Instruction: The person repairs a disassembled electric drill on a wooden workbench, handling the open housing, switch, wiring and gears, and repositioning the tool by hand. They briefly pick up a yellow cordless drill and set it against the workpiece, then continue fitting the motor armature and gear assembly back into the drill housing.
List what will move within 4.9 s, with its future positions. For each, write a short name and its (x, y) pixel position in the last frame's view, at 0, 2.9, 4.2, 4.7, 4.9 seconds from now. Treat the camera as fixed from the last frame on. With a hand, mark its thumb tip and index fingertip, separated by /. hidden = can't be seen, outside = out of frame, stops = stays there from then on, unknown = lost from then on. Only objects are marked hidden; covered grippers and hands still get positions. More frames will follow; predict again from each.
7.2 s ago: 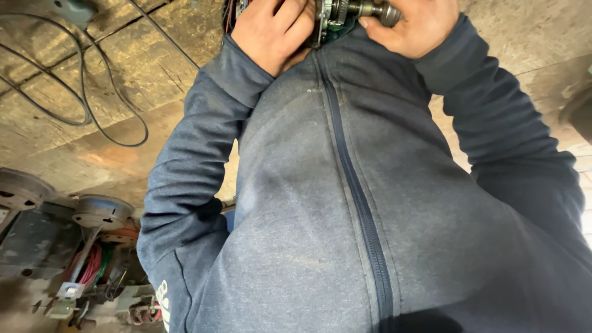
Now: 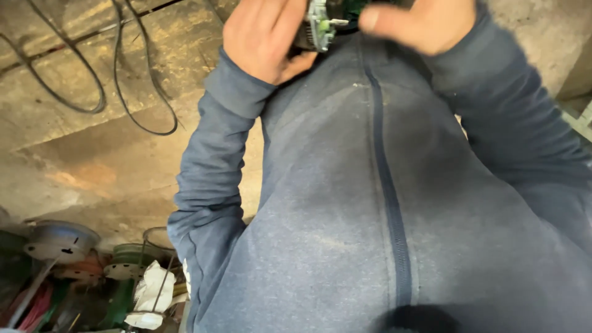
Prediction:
drill motor assembly with wires and metal gear plate: (313, 25) (294, 35) (301, 31) (296, 31) (295, 32)

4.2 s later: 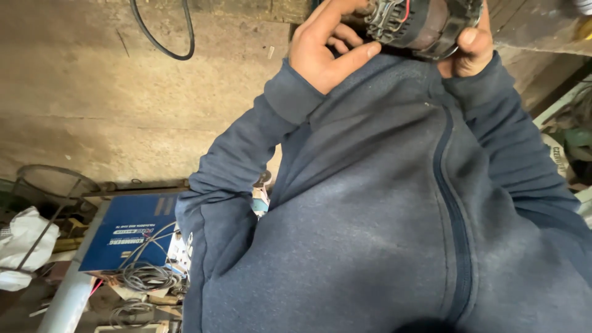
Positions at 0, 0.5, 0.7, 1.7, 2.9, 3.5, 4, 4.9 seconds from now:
drill motor assembly with wires and metal gear plate: (426, 25) (417, 21) (415, 22) (423, 22) (413, 19) (411, 19) (408, 24) (376, 27)
left hand: (371, 45)/(366, 2) (363, 31)/outside (360, 34)/(355, 3) (373, 31)/outside (361, 30)/outside (362, 22)/outside (361, 27)/outside (338, 16)/outside
right hand: (467, 33)/outside (453, 36)/outside (450, 39)/outside (458, 34)/(446, 0) (446, 36)/(436, 9) (442, 37)/(432, 11) (440, 39)/(429, 17) (433, 78)/(441, 20)

